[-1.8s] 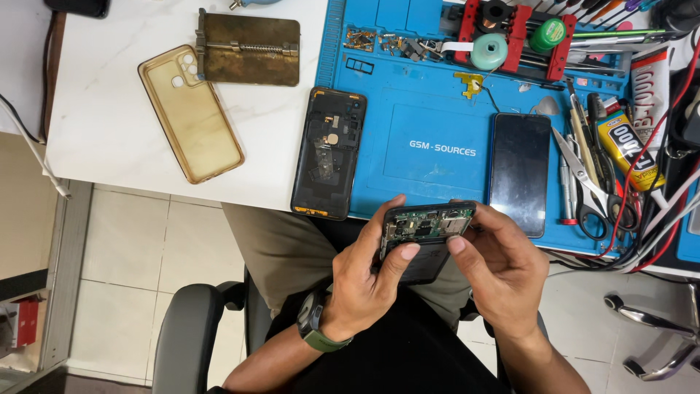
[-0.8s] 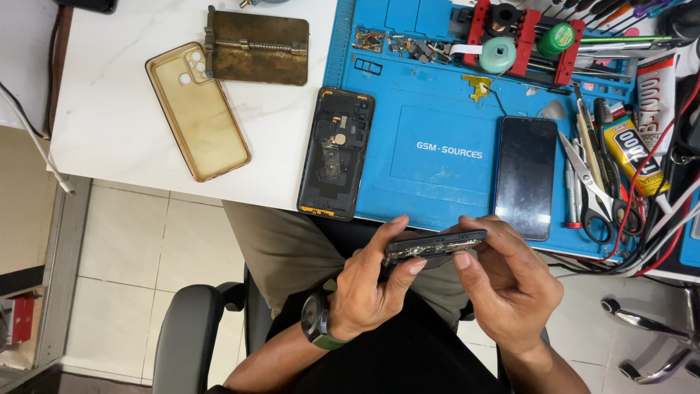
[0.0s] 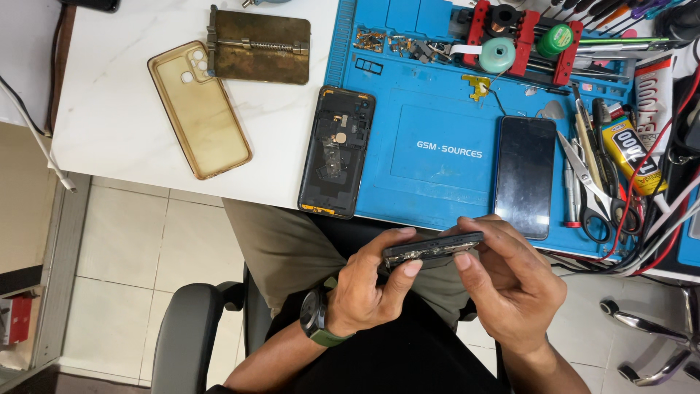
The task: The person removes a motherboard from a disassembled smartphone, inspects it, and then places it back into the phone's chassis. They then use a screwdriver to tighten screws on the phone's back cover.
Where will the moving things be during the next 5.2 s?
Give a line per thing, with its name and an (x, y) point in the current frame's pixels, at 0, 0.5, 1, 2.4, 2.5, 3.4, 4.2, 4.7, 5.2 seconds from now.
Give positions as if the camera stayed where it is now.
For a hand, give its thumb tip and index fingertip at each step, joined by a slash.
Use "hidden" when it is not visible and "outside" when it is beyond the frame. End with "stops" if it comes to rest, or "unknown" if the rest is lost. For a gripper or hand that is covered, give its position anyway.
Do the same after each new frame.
opened smartphone chassis with battery: (432, 250) (434, 256) (436, 256) (460, 250) (461, 250) (417, 191) (426, 184) (426, 184) (418, 175)
black phone back cover: (337, 152) (337, 152) (337, 152) (337, 152) (337, 152) (337, 152) (337, 152) (330, 154) (317, 156)
left hand: (412, 267)/(403, 231) (418, 274)/(408, 240) (414, 277)/(411, 240) (423, 278)/(421, 231) (424, 278)/(425, 232) (392, 176)/(400, 159) (351, 229)/(366, 204) (342, 210)/(300, 158) (333, 204)/(297, 165)
right hand: (461, 260)/(480, 227) (460, 263)/(475, 230) (464, 260)/(480, 230) (444, 270)/(493, 225) (445, 270)/(492, 224) (408, 255)/(444, 167) (491, 207)/(512, 172) (489, 227)/(514, 183) (425, 204)/(422, 150)

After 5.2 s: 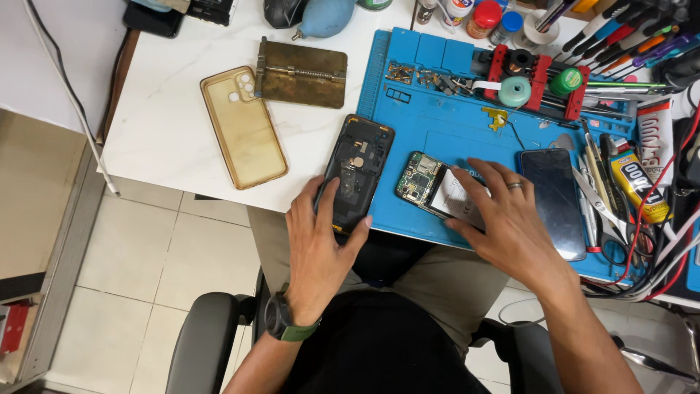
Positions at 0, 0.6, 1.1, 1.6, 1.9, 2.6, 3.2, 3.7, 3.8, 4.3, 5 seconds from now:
opened smartphone chassis with battery: (451, 194) (446, 193) (446, 193) (446, 193) (446, 193) (444, 186) (451, 179) (451, 187) stops
small black motherboard cover plate: (362, 150) (362, 149) (361, 144) (439, 121) (455, 157) (418, 179) (419, 178) (420, 180) (420, 180) (421, 193) (424, 192)
left hand: (367, 218)/(337, 180) (358, 205)/(345, 186) (357, 206)/(346, 184) (359, 202)/(343, 179) (359, 199)/(345, 174) (394, 210)/(392, 191) (397, 207)/(398, 192) (395, 208)/(397, 192) (398, 208)/(398, 193) (427, 219)/(416, 198) (421, 213)/(420, 196)
right hand: (450, 222)/(451, 172) (377, 169)/(371, 130) (370, 154)/(368, 149) (439, 138)/(445, 124) (472, 173)/(466, 156) (419, 205)/(425, 165) (427, 202)/(423, 170) (439, 220)/(461, 157) (437, 221)/(457, 157) (441, 229)/(435, 197) (436, 226)/(425, 184)

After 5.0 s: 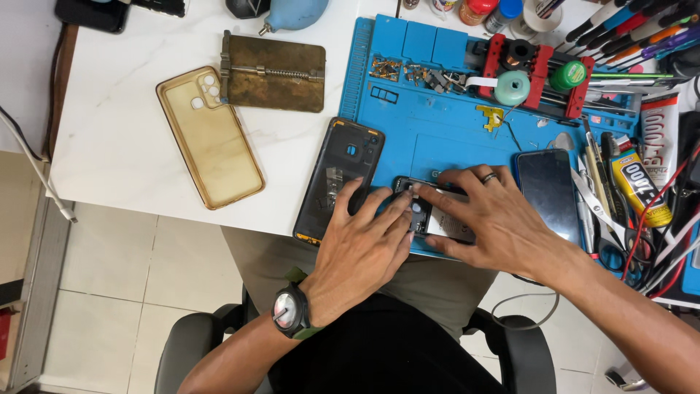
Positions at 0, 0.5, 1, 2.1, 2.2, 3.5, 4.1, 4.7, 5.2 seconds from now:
small black motherboard cover plate: (415, 206) (410, 206) (415, 205) (416, 213) (414, 217) (404, 229) stops
silver screwdriver with red cap: (586, 223) (586, 223) (586, 223) (585, 220) (584, 222) (368, 167) (355, 160) (346, 174) (346, 175)
left hand: (412, 232)/(410, 212) (406, 230)/(407, 212) (412, 227)/(408, 215) (420, 240)/(419, 207) (424, 244)/(416, 212) (316, 178)/(331, 158) (321, 202)/(331, 202) (327, 222)/(317, 245) (325, 227)/(316, 244)
right hand: (428, 240)/(416, 194) (428, 220)/(412, 188) (434, 234)/(422, 208) (594, 249)/(598, 235) (593, 250)/(592, 241) (360, 170)/(351, 157) (340, 167)/(346, 166) (327, 185)/(348, 179) (329, 199)/(350, 184)

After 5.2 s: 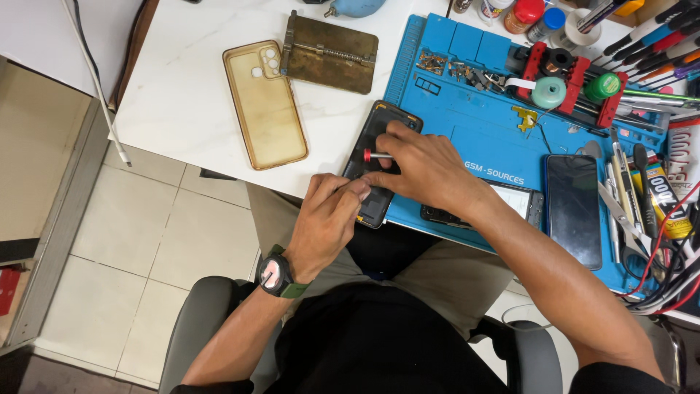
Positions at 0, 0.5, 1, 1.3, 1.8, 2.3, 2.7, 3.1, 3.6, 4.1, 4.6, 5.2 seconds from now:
black phone back cover: (378, 164) (379, 164) (383, 164) (383, 163) (378, 165) (379, 164) (378, 167) (368, 174) (367, 175) (366, 175) (374, 168) (371, 164)
small black motherboard cover plate: (437, 213) (437, 213) (437, 213) (437, 213) (437, 213) (437, 213) (437, 213) (437, 213) (437, 213) (437, 213) (437, 213) (445, 190)
silver screwdriver with red cap: (387, 155) (389, 154) (390, 155) (390, 154) (394, 147) (392, 151) (410, 144) (419, 108) (395, 121) (396, 124) (502, 129) (513, 159)
left hand: (367, 195)/(356, 212) (367, 188)/(372, 180) (368, 190)/(370, 183) (367, 194)/(369, 184) (362, 200)/(363, 194) (364, 202)/(361, 198) (364, 206)/(359, 204) (370, 221)/(358, 195) (370, 221)/(356, 201) (365, 218)/(355, 197) (374, 217)/(364, 187) (474, 238)/(452, 209)
right hand: (367, 178)/(388, 167) (368, 165)/(387, 164) (369, 166)/(389, 162) (369, 167)/(391, 161) (373, 154)/(390, 154) (371, 158)/(390, 157) (386, 143)/(389, 148) (407, 104)/(424, 55) (381, 124)/(398, 57) (383, 125)/(399, 64) (493, 121)/(537, 71) (496, 159)/(531, 116)

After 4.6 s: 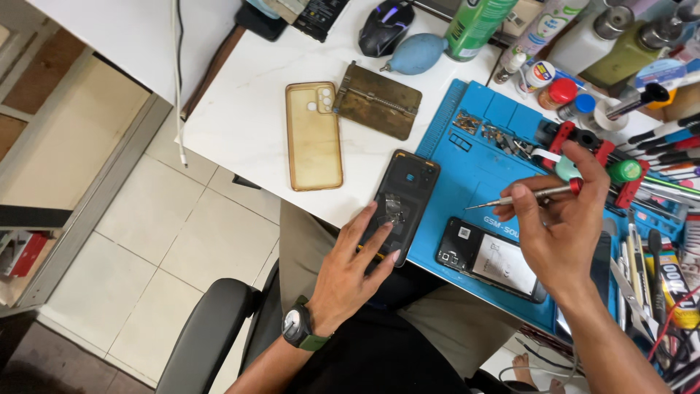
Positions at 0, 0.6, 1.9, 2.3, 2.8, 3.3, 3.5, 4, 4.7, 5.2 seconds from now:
silver screwdriver with red cap: (525, 196) (532, 223) (534, 240) (530, 238) (525, 235) (519, 226) (520, 227) (515, 227) (518, 227) (458, 199)
left hand: (395, 252)/(391, 224) (485, 290)/(468, 258) (477, 277)/(469, 255) (476, 274)/(469, 252) (473, 278)/(468, 257) (467, 287)/(462, 264) (469, 287)/(465, 261) (470, 300)/(469, 268) (378, 212)/(380, 182) (389, 211)/(388, 201)
right hand: (518, 188)/(563, 152) (516, 220)/(553, 188) (524, 236)/(566, 216) (525, 235)/(564, 211) (513, 236)/(549, 210) (503, 226)/(515, 225) (508, 225)/(510, 220) (510, 220)/(504, 199) (519, 228)/(511, 187) (463, 196)/(491, 170)

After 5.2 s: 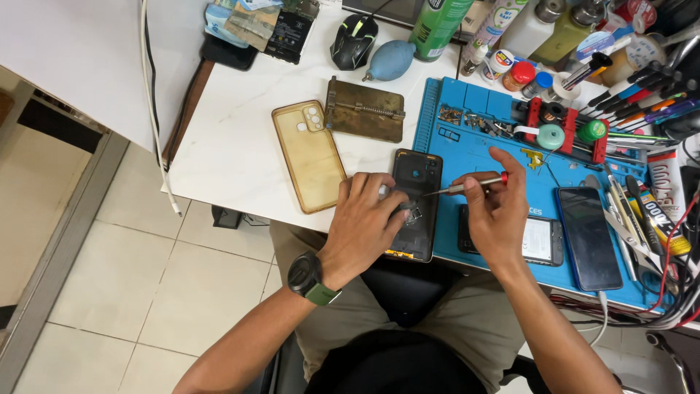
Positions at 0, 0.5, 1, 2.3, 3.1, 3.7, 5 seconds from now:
silver screwdriver with red cap: (468, 185) (484, 196) (512, 205) (512, 210) (525, 215) (529, 215) (505, 210)
left hand: (404, 212)/(401, 202) (423, 215)/(419, 190) (453, 216)/(445, 217) (455, 216)/(447, 220) (461, 221)/(453, 223) (449, 208)/(449, 207) (452, 221)/(467, 217)
right hand: (472, 181)/(494, 151) (489, 193)/(515, 161) (518, 198)/(547, 173) (516, 204)/(542, 184) (526, 208)/(553, 190) (533, 205)/(557, 191) (500, 222)/(476, 179)

